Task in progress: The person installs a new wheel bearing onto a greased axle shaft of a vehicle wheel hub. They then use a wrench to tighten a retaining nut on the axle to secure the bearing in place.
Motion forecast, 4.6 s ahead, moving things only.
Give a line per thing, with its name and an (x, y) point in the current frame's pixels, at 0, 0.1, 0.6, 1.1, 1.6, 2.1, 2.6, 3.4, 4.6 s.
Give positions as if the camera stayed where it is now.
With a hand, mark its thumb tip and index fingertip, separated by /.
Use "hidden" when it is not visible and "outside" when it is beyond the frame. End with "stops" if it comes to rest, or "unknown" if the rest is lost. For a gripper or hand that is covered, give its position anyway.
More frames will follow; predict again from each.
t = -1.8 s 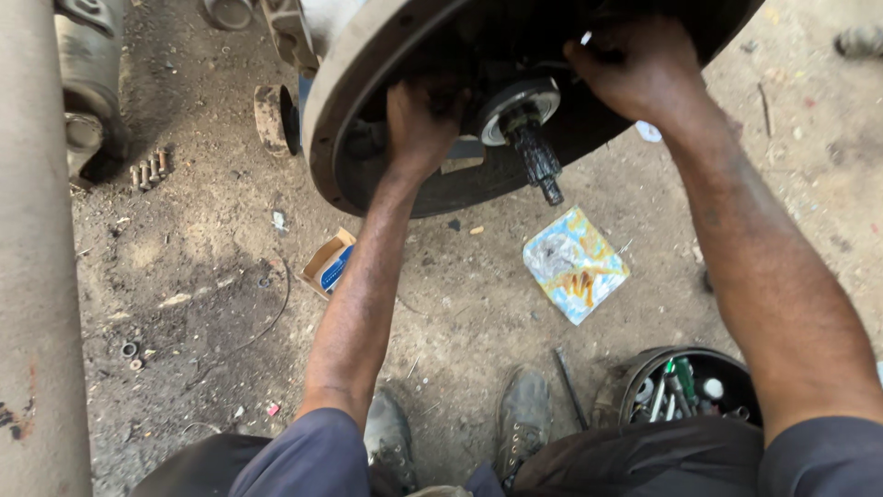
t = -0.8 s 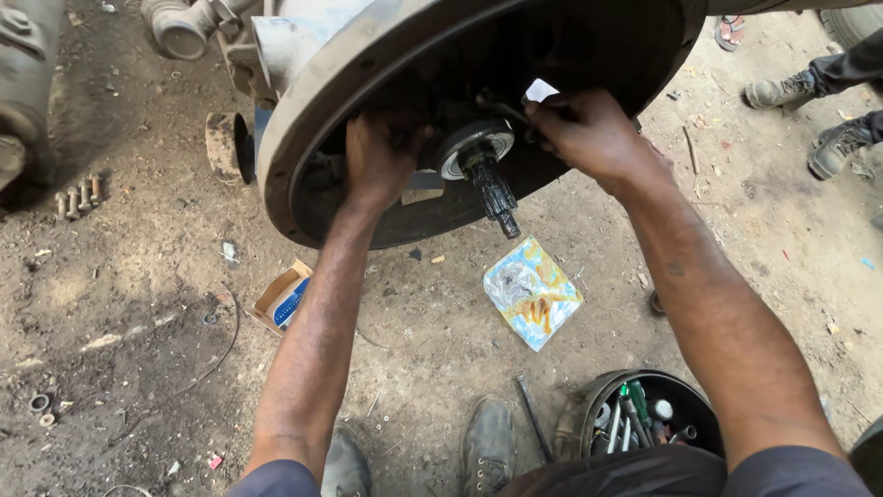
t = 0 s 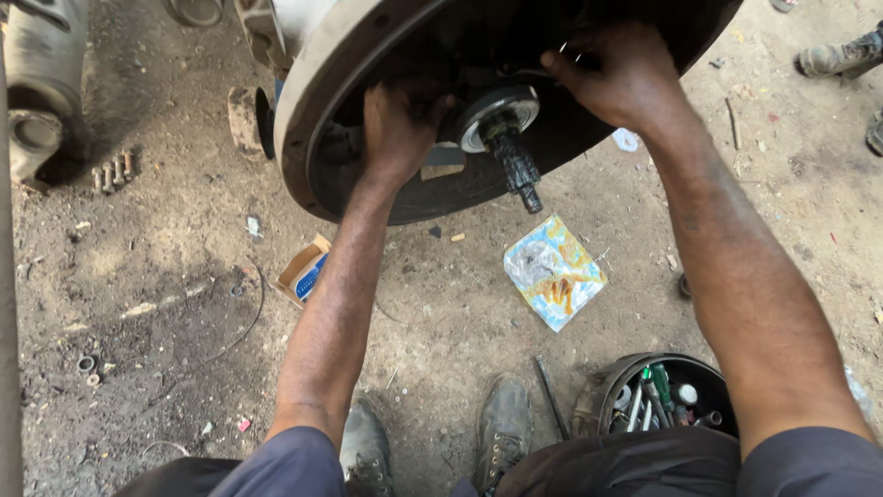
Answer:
silver metal ring wrench: (546, 73) (539, 81) (506, 164) (562, 80) (549, 81) (536, 173) (566, 94) (550, 90) (548, 153)
left hand: (452, 98)/(444, 93) (449, 100)/(441, 91) (432, 99)/(422, 89) (452, 98)/(438, 91) (459, 104)/(455, 96) (456, 116)/(447, 103) (449, 115)/(439, 99) (456, 116)/(442, 100) (450, 117)/(435, 90)
right hand: (547, 63)/(563, 53) (545, 76)/(559, 75) (507, 104)/(493, 110) (562, 68)/(570, 87) (552, 68)/(565, 56) (524, 120)/(514, 116) (569, 82)/(566, 98) (555, 79)/(565, 71) (546, 108)/(547, 113)

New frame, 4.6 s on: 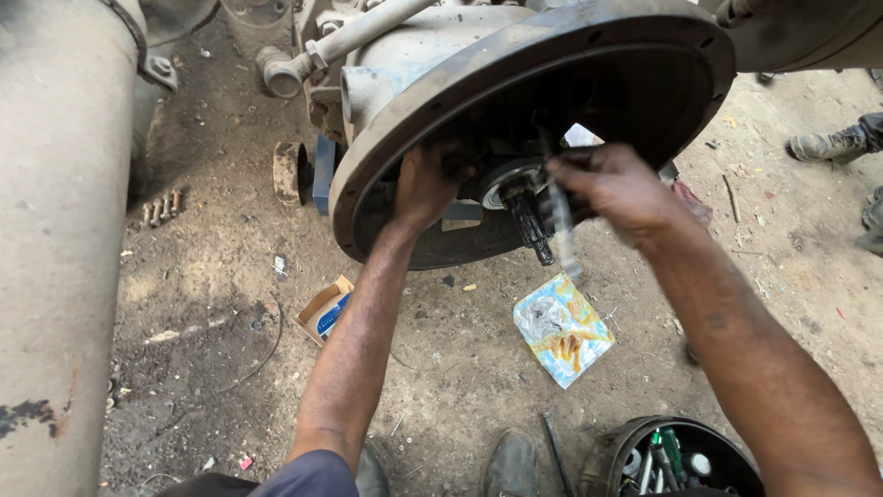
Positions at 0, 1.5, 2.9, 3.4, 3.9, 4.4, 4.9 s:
silver metal ring wrench: (559, 204) (598, 201) (590, 189) (588, 187) (586, 193) (579, 200) (577, 202)
left hand: (474, 170)/(462, 147) (468, 184)/(461, 149) (489, 191)/(470, 152) (494, 198)/(472, 159) (494, 199)/(471, 153) (495, 196)/(473, 151) (489, 142)/(482, 127)
right hand: (557, 167)/(559, 170) (568, 171)/(565, 189) (559, 159)/(565, 167) (569, 164)/(566, 173) (567, 167)/(565, 181) (557, 167)/(560, 171) (560, 169)/(554, 182)

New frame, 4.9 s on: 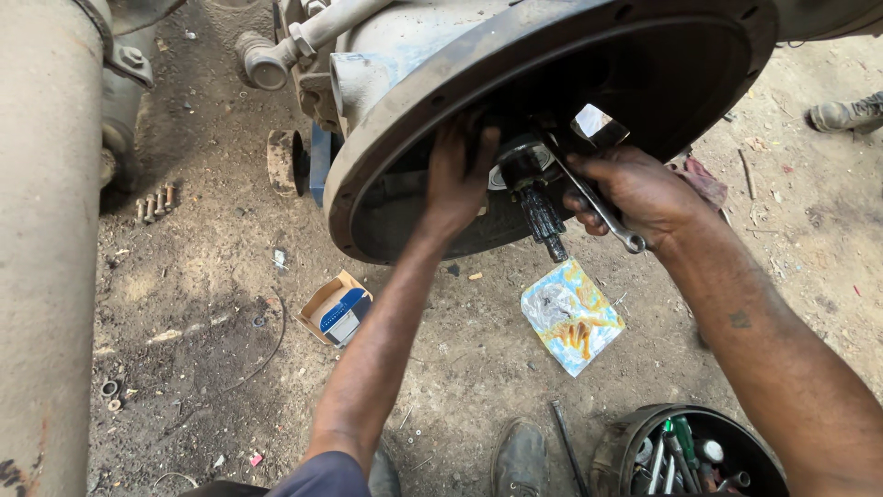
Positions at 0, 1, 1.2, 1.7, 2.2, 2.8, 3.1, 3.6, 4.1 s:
silver metal ring wrench: (589, 193) (551, 187) (546, 187) (562, 190) (594, 112) (558, 115) (562, 119) (539, 111) (572, 132)
left hand: (495, 129)/(487, 112) (482, 117)/(479, 113) (481, 115)/(478, 110) (476, 116)/(483, 118) (483, 138)/(481, 126) (498, 146)/(490, 137) (491, 146)/(484, 141) (490, 139)/(487, 133) (493, 115)/(489, 103)
right hand: (571, 158)/(565, 172) (554, 177)/(556, 189) (549, 177)/(544, 186) (565, 166)/(553, 181) (583, 127)/(581, 134) (556, 151)/(555, 140) (552, 142)/(550, 132) (545, 142)/(542, 137) (589, 127)/(587, 136)

